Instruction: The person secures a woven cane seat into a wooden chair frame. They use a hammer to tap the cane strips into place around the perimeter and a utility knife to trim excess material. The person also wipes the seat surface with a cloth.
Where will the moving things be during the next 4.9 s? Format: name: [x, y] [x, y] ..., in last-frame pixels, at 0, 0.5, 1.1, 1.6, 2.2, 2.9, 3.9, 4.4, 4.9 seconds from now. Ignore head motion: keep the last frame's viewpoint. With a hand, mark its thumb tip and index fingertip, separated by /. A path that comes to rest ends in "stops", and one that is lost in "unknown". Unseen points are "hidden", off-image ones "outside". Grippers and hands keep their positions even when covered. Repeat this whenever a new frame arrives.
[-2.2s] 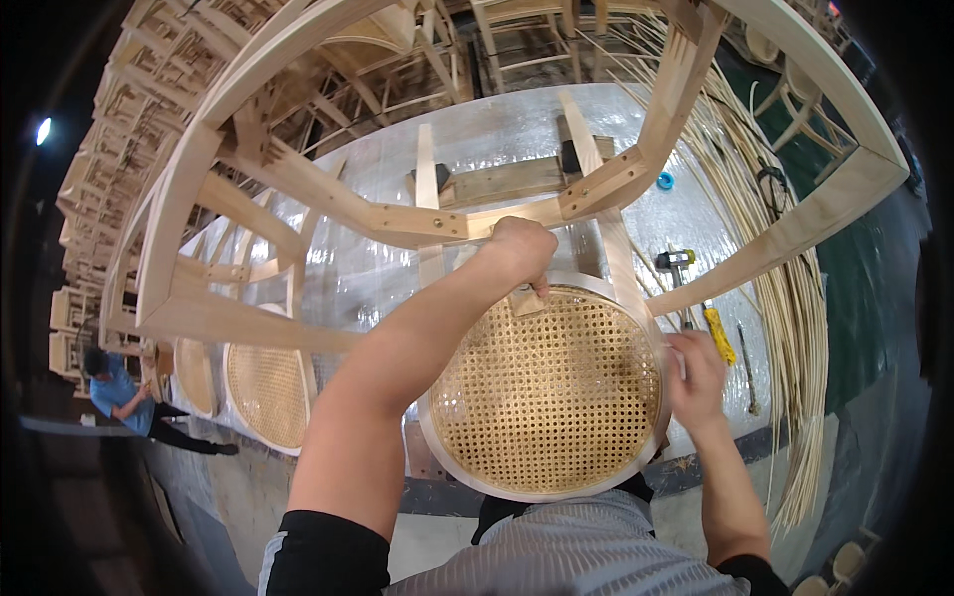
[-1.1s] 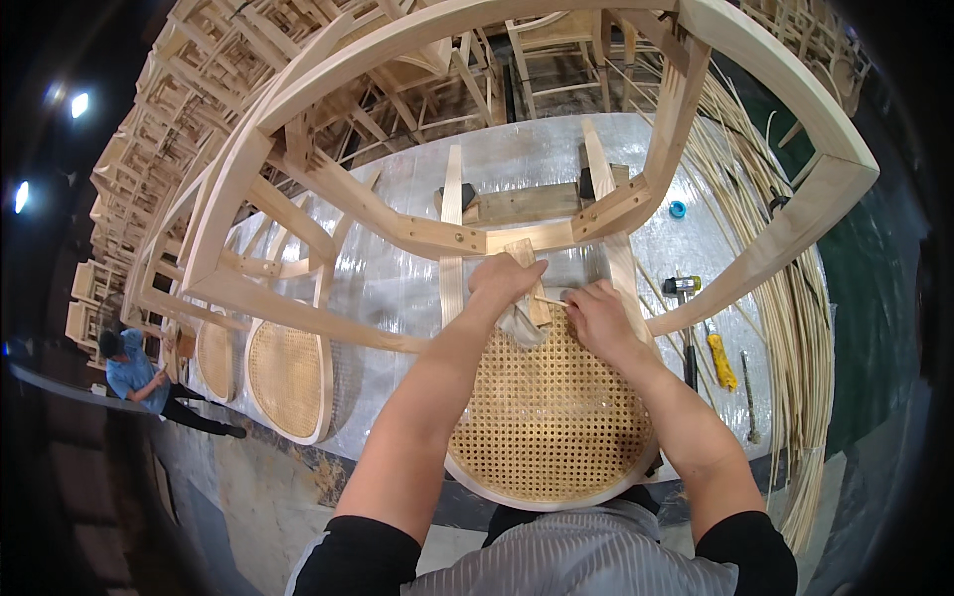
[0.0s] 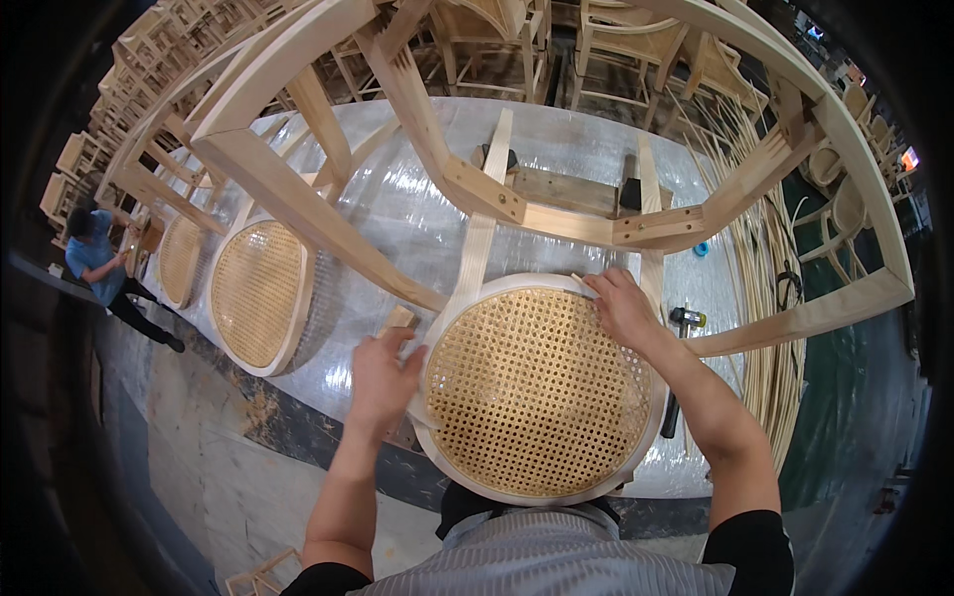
white cloth: [419, 413] [550, 414] [555, 413] [545, 414] [545, 416] [516, 394] [515, 381] [521, 385] [524, 385]
black and yellow mallet: [681, 343] [681, 343] [681, 343] [681, 343] [681, 343] [681, 343] [664, 377] [654, 366] [653, 352]
thin cane strip: [580, 280] [584, 288] [577, 289] [610, 302] [603, 304] stops
left hand: [424, 348]/[411, 334] [571, 355]/[570, 289] [573, 349]/[561, 290] [566, 349]/[560, 292] [565, 349]/[562, 290] [543, 330]/[550, 284] [550, 327]/[569, 281] stops
right hand: [601, 302]/[587, 279] [601, 314]/[580, 288] [600, 318]/[576, 290] [647, 305]/[644, 291] [616, 322]/[625, 316] [656, 381]/[659, 378] [655, 433]/[664, 420] [660, 416]/[670, 399] [660, 402]/[669, 385]

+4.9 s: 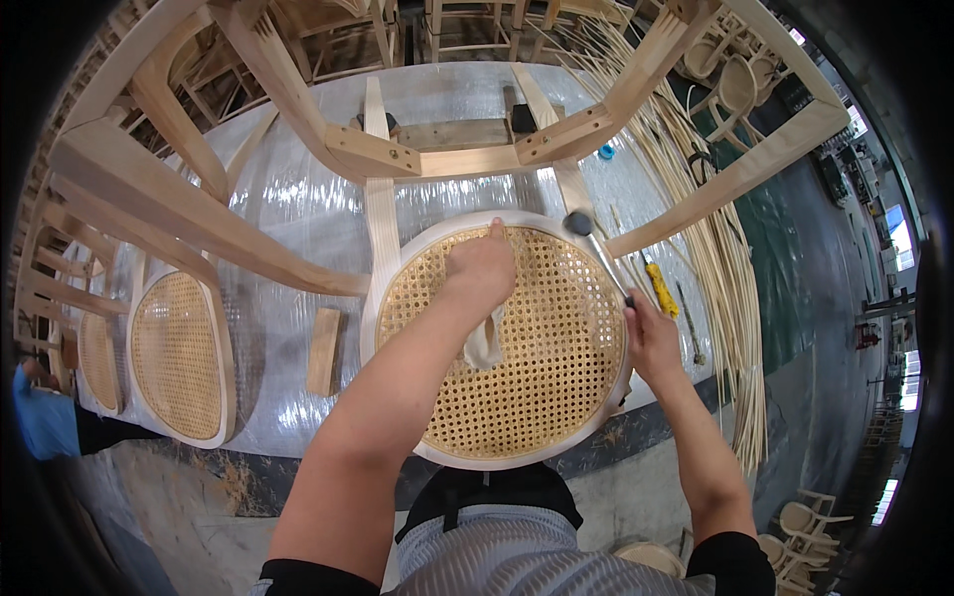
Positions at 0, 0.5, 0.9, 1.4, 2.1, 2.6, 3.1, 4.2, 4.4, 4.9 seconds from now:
white cloth: [483, 341] [482, 342] [489, 342] [492, 345] [483, 346] [483, 389] [387, 428] [368, 400] [508, 428] [617, 417]
black and yellow mallet: [602, 259] [602, 239] [571, 254] [557, 251] [552, 232] [532, 241] [538, 242] [589, 292] [539, 345] [674, 347]
thin cane strip: [532, 229] [526, 229] [524, 230] [522, 229] [515, 229] [511, 229] [511, 229] hidden hidden hidden
left hand: [489, 274]/[490, 220] [486, 273]/[490, 223] [486, 275]/[490, 224] [486, 275]/[492, 224] [479, 277]/[488, 224] [475, 309]/[478, 267] [369, 357]/[378, 331] [332, 369]/[362, 369] [490, 381]/[499, 389] [640, 404]/[645, 390]
right hand: [627, 306]/[629, 286] [617, 297]/[617, 278] [597, 298]/[598, 281] [579, 295]/[583, 274] [568, 292]/[572, 272] [556, 292]/[558, 272] [557, 296]/[558, 278] [578, 362]/[578, 359] [514, 422]/[521, 427] [640, 415]/[646, 397]

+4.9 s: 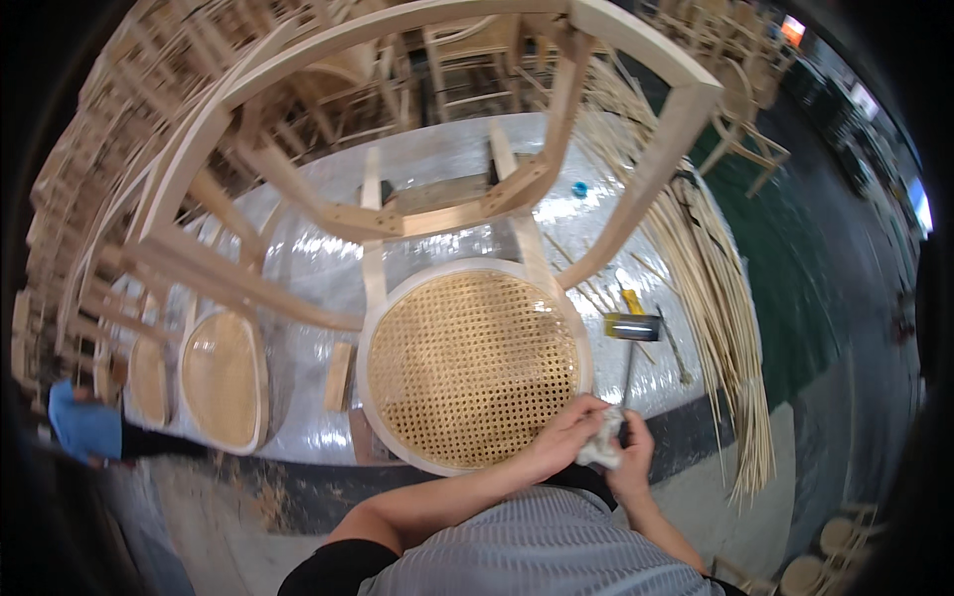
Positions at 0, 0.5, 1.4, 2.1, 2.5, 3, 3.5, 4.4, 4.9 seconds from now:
small wooden block: [340, 377] [338, 373] [362, 324] [457, 240] [468, 241] [470, 244] [463, 246] [464, 240] [471, 243]
white cloth: [602, 438] [660, 278] stops
black and yellow mallet: [629, 365] [710, 274] [605, 376] [584, 372] [550, 300] [498, 247] [494, 252] [510, 246] [513, 256]
left hand: [596, 419]/[604, 407] [371, 379]/[364, 368] [365, 335]/[323, 286] [474, 262]/[459, 215] [474, 265]/[471, 223] [479, 264]/[467, 226] [473, 265]/[461, 220] [473, 263]/[465, 222] [485, 261]/[473, 220]
right hand: [599, 431]/[607, 414] [697, 312]/[702, 308] [600, 414]/[595, 411] [583, 411]/[577, 408] [562, 350]/[558, 339] [533, 299]/[530, 273] [527, 301]/[526, 273] [532, 296]/[532, 271] [536, 301]/[536, 273]

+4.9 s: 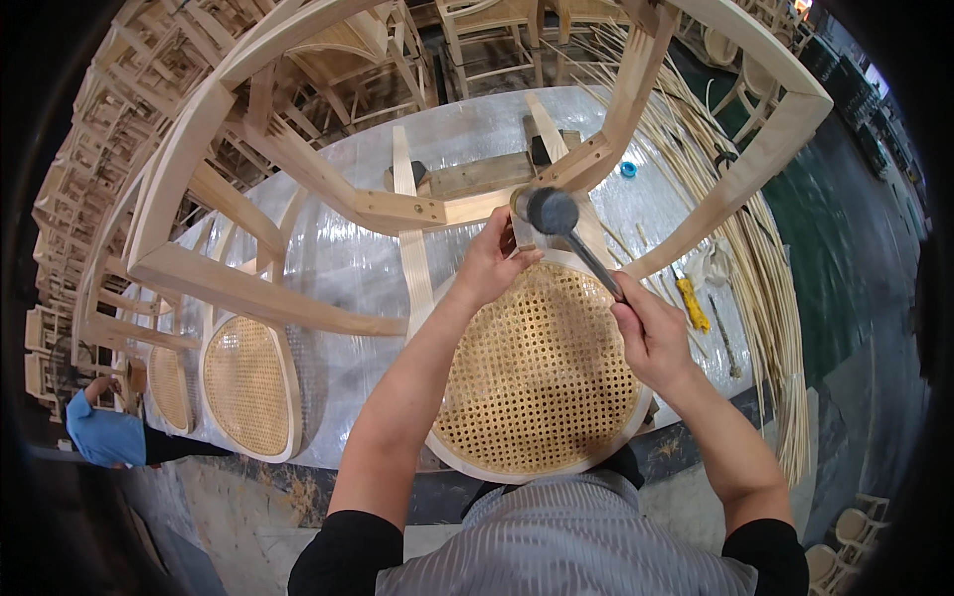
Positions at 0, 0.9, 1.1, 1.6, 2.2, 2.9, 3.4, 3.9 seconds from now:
small wooden block: [525, 232] [543, 237] [549, 237] [559, 239] [568, 258] [568, 264] [573, 270] [588, 286]
black and yellow mallet: [586, 255] [605, 258] [602, 263] [612, 274] [663, 240] [629, 261] [636, 283] [659, 294]
left hand: [544, 254]/[529, 208] [561, 259]/[547, 211] [568, 260]/[553, 209] [584, 262]/[570, 215] [600, 262]/[568, 239] [599, 268]/[565, 248] [599, 271]/[575, 251] [617, 291]/[588, 266]
right hand: [612, 306]/[611, 274] [632, 312]/[634, 279] [636, 314]/[638, 283] [648, 325]/[652, 296] [698, 298]/[689, 270] [692, 291]/[674, 260] [695, 309]/[677, 280] [713, 325]/[698, 297]

